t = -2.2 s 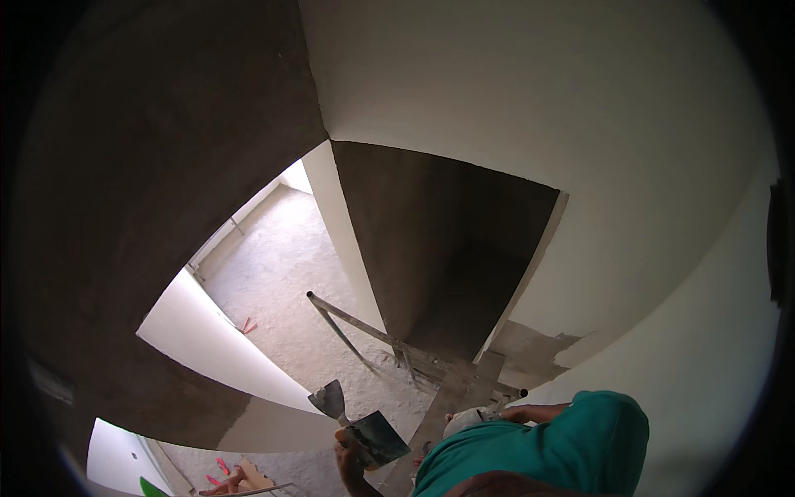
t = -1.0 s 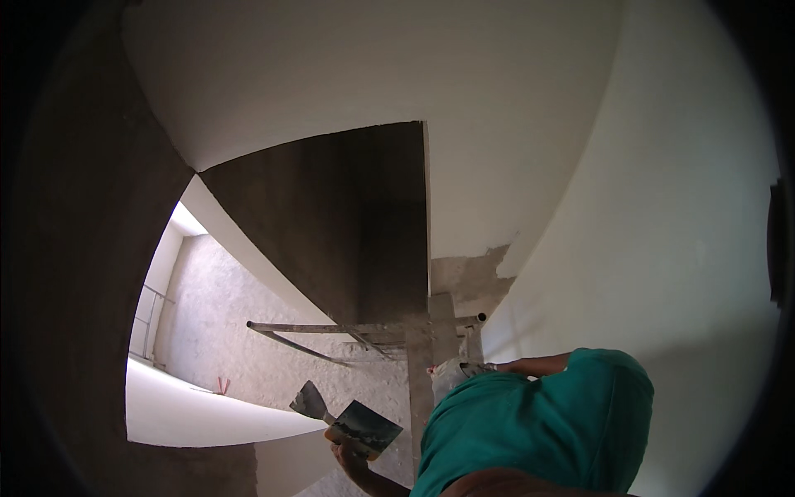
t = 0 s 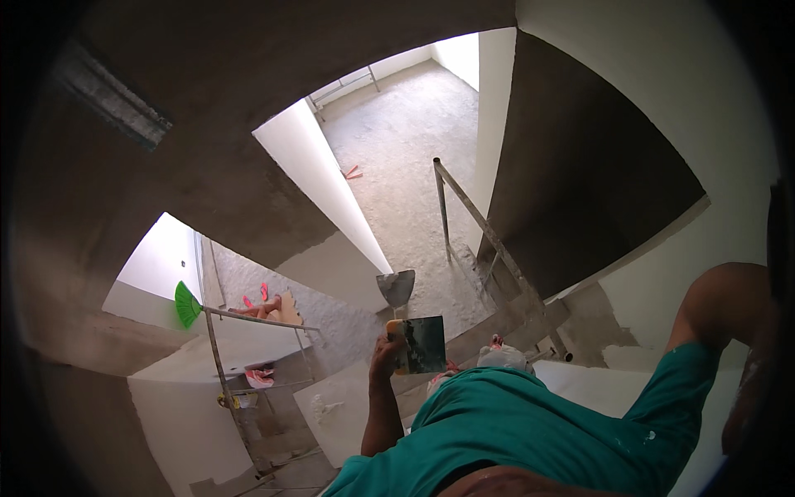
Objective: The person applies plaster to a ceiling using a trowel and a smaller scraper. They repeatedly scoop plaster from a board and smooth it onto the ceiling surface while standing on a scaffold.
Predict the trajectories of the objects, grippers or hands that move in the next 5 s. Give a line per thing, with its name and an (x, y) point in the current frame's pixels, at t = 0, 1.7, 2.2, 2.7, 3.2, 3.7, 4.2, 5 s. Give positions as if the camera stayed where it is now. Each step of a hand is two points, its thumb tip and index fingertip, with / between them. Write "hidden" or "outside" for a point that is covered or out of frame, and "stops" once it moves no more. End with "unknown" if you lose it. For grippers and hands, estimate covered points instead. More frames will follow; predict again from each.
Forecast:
wide plastering blade with yellow grip: (417, 344) (424, 339) (416, 340) (406, 339) (400, 342) (412, 337) (435, 333) (455, 347)
small metal scraper with pale handle: (397, 294) (417, 283) (419, 281) (410, 276) (400, 278) (396, 274) (418, 264) (488, 258)
left hand: (404, 340)/(408, 339) (407, 337)/(416, 332) (393, 336)/(399, 331) (387, 325)/(391, 318) (381, 329)/(385, 327) (394, 331)/(391, 320) (411, 327)/(416, 315) (435, 337)/(452, 325)

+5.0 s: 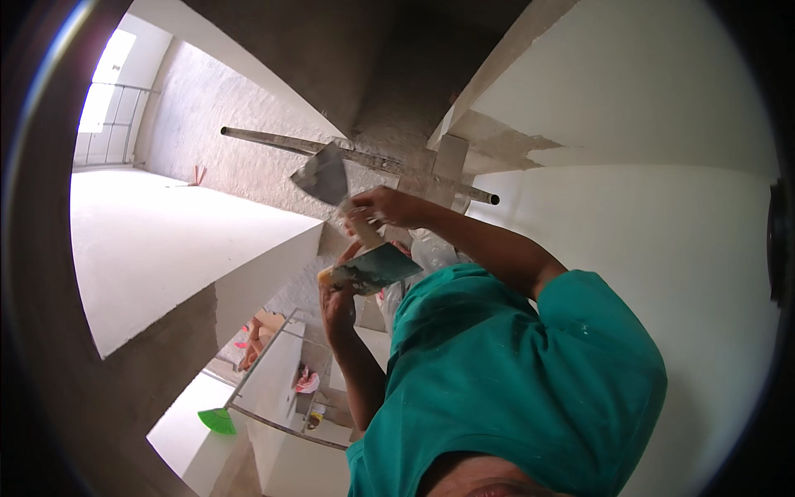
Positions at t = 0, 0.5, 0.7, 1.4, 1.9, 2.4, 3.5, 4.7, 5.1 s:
wide plastering blade with yellow grip: (370, 270) (385, 216) (438, 184) (473, 131) (478, 124) (474, 140) (432, 206) (342, 240) (355, 217)
small metal scraper with pale handle: (333, 189) (508, 231) (522, 265) (522, 300) (525, 298) (528, 296) (525, 278) (492, 311) (503, 306)
left hand: (351, 278)/(354, 257) (375, 219)/(376, 213) (427, 184)/(426, 179) (474, 131)/(468, 130) (478, 121)/(475, 121) (473, 139)/(466, 137) (427, 212)/(425, 206) (340, 242)/(333, 236) (353, 220)/(347, 213)
right hand: (353, 215)/(344, 218) (505, 252)/(497, 252) (511, 280)/(508, 280) (506, 304)/(507, 310) (509, 302)/(511, 309) (512, 300)/(513, 307) (515, 286)/(515, 288) (485, 330)/(489, 318) (491, 329)/(498, 318)

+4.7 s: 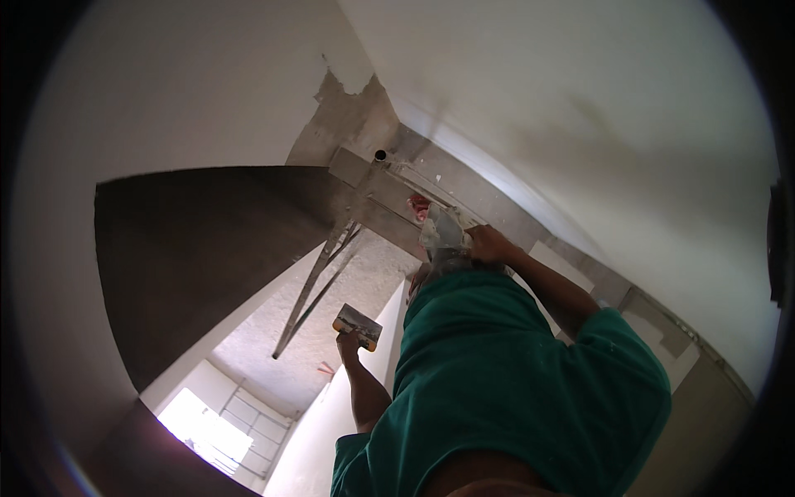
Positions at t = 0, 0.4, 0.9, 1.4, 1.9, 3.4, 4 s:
wide plastering blade with yellow grip: (358, 327) (335, 318) (307, 244) (349, 196) (425, 218) (490, 256) (505, 308)
small metal scraper with pale handle: (452, 235) (451, 223) (457, 239) (466, 300) (472, 335) (422, 338) (407, 341)
left hand: (357, 330)/(353, 331) (334, 323)/(331, 321) (304, 246)/(302, 249) (348, 204)/(348, 201) (422, 221)/(414, 218) (494, 258)/(493, 245) (505, 309)/(504, 300)
right hand: (467, 254)/(462, 239) (466, 250)/(466, 228) (457, 264)/(469, 250) (452, 321)/(462, 313) (455, 351)/(460, 347) (416, 333)/(412, 331) (412, 333)/(407, 330)

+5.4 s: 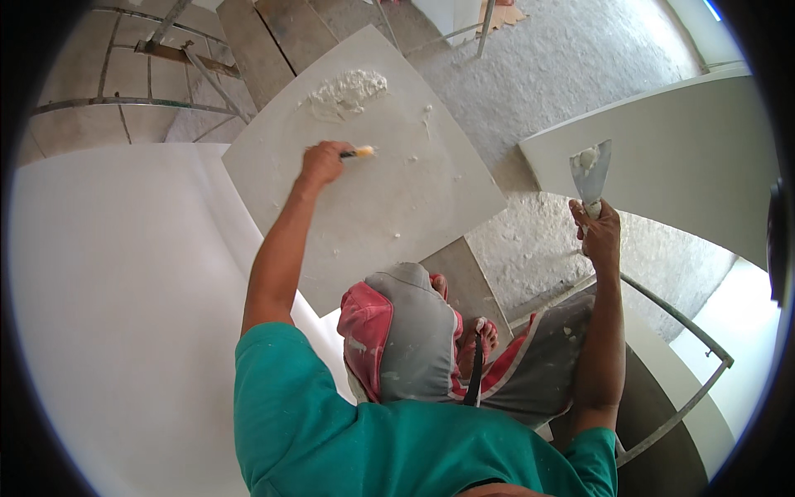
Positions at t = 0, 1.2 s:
wide plastering blade with yellow grip: (349, 153) (322, 147)
left hand: (335, 154)/(349, 141) (315, 166)/(321, 152)

